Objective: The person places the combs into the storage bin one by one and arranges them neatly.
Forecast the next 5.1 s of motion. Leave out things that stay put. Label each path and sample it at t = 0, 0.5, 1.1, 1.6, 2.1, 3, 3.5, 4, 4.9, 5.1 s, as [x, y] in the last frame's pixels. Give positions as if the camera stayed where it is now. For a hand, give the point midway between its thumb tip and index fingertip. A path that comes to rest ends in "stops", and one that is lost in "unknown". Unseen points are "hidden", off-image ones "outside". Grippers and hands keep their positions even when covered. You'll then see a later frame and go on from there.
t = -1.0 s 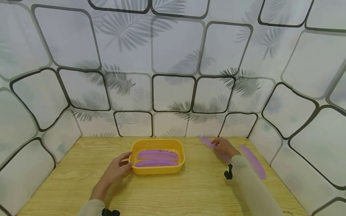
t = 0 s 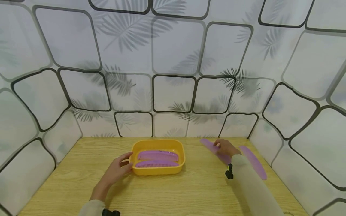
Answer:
purple plastic comb: [216, 151] [216, 152] [216, 151] [216, 151] [214, 150] [207, 147] [204, 145] [199, 144] [191, 144] [189, 145]
right hand: [215, 149] [216, 150] [215, 148] [214, 147] [212, 145] [205, 143] [202, 141] [198, 139] [190, 141] [188, 141]

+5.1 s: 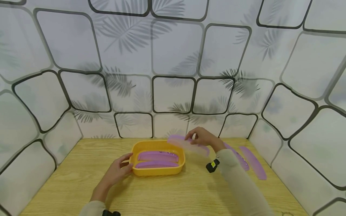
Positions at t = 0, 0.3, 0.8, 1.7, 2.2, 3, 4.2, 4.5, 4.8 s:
purple plastic comb: [189, 145] [186, 146] [183, 146] [176, 150] [172, 151] [167, 152] [161, 158] [159, 160] [158, 161]
right hand: [187, 142] [185, 142] [181, 143] [174, 146] [170, 147] [165, 149] [160, 156] [159, 158] [159, 159]

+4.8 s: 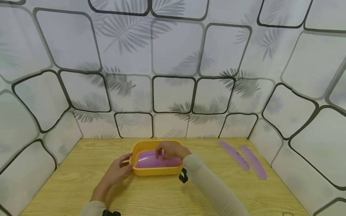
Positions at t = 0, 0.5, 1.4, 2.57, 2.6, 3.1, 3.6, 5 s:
right hand: [159, 159] [159, 160] [160, 159] [175, 150] [176, 150] [187, 149] [196, 149] [221, 148]

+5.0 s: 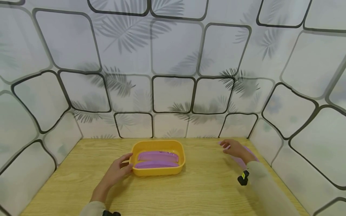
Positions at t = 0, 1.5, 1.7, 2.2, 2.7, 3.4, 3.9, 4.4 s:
purple comb with floral print: [236, 158] [235, 155] [235, 155] [234, 156] [233, 155] [228, 152] [218, 149] [209, 147]
right hand: [221, 148] [233, 151] [234, 152] [233, 152] [231, 150] [224, 145] [215, 142] [206, 140]

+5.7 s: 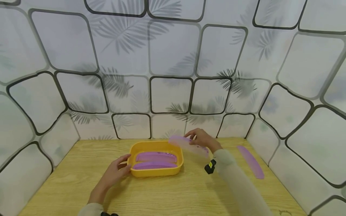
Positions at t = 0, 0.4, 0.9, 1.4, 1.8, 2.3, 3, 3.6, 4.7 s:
purple comb with floral print: [189, 146] [185, 146] [181, 147] [178, 147] [175, 148] [171, 148] [167, 150] [164, 151] [156, 153]
right hand: [186, 140] [182, 140] [178, 142] [175, 142] [172, 143] [167, 143] [163, 145] [160, 147] [154, 148]

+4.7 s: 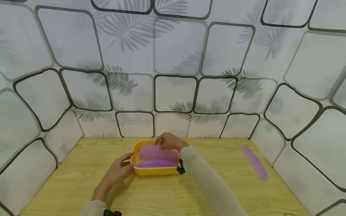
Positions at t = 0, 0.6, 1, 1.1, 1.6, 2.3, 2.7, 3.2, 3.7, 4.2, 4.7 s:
right hand: [157, 147] [158, 149] [159, 150] [159, 150] [160, 149] [181, 146] [201, 152] [223, 156] [233, 157] [247, 158] [254, 161]

